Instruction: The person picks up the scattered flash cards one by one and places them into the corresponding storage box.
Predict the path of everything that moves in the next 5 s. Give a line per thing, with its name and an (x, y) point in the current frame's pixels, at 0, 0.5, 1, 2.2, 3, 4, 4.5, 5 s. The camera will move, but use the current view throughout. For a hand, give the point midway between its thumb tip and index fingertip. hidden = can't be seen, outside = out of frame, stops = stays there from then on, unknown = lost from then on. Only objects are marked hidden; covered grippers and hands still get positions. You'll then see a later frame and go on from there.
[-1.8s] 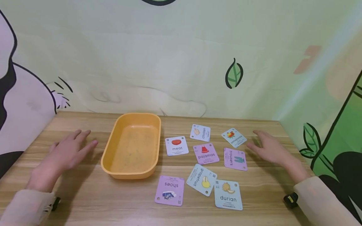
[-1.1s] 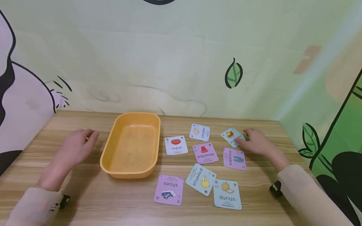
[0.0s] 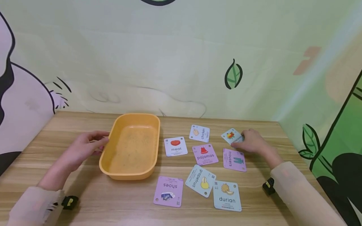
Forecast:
light blue pomegranate flash card: (233, 137) (233, 137) (231, 137) (211, 136) (180, 144) (149, 150) (138, 156) (138, 156)
right hand: (230, 138) (230, 137) (230, 132) (213, 130) (185, 136) (157, 140) (158, 139) (171, 142)

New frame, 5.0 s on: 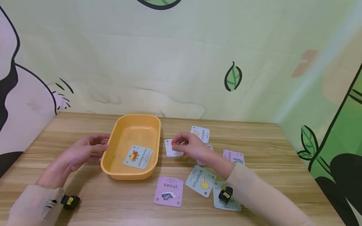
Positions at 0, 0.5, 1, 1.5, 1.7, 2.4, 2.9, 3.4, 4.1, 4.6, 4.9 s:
purple trousers flash card: (234, 158) (234, 158) (234, 158) (234, 158) (234, 161) (234, 159) (234, 162) (231, 161) (209, 152) (182, 147) (170, 144)
right hand: (171, 143) (185, 145) (204, 149) (217, 152) (220, 153) (223, 155) (225, 152) (226, 148) (209, 140) (187, 137) (176, 135)

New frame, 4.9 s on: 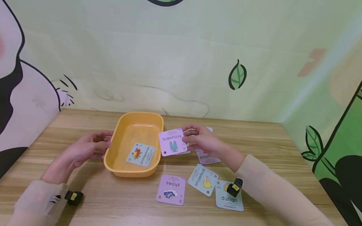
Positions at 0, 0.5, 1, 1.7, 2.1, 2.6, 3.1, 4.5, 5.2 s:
purple trousers flash card: (173, 142) (158, 141) (152, 151) (151, 152) (145, 156) stops
purple pajamas flash card: (208, 156) (208, 156) (208, 156) (208, 156) (208, 156) (208, 156) (208, 156) (210, 152) (205, 146)
right hand: (179, 133) (166, 133) (162, 138) (163, 146) (170, 142) (191, 143) (202, 147) (206, 143) (204, 136)

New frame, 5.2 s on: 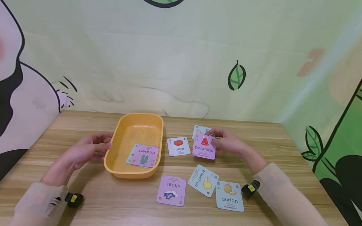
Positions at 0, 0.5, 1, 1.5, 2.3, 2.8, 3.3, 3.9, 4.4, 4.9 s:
purple pajamas flash card: (204, 146) (191, 143) (177, 142) (167, 140) (152, 144) (146, 149) stops
right hand: (204, 137) (194, 136) (181, 135) (172, 132) (160, 131) (169, 135) (174, 141) (174, 143) (175, 144) (179, 141)

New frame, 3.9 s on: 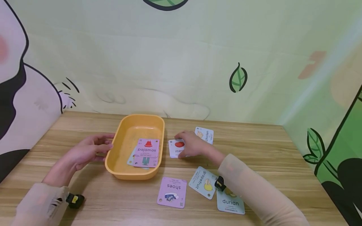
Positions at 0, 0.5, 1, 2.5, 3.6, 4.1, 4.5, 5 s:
pale blue meat flash card: (180, 148) (182, 151) (183, 152) (181, 144) (162, 131) (155, 141) (148, 146) (148, 146)
right hand: (175, 144) (176, 146) (180, 143) (184, 135) (170, 126) (162, 129) (164, 132) (178, 136)

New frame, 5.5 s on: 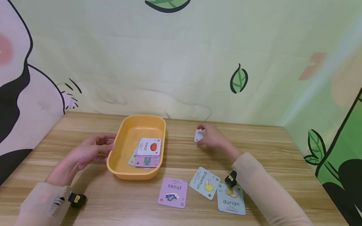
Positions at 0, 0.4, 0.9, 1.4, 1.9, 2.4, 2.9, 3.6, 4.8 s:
pale blue chicken flash card: (200, 135) (200, 135) (204, 137) (204, 136) (201, 134) (195, 131) (188, 130) (174, 133) (158, 139)
right hand: (194, 134) (202, 133) (202, 134) (203, 131) (203, 128) (198, 126) (192, 125) (179, 127) (163, 130)

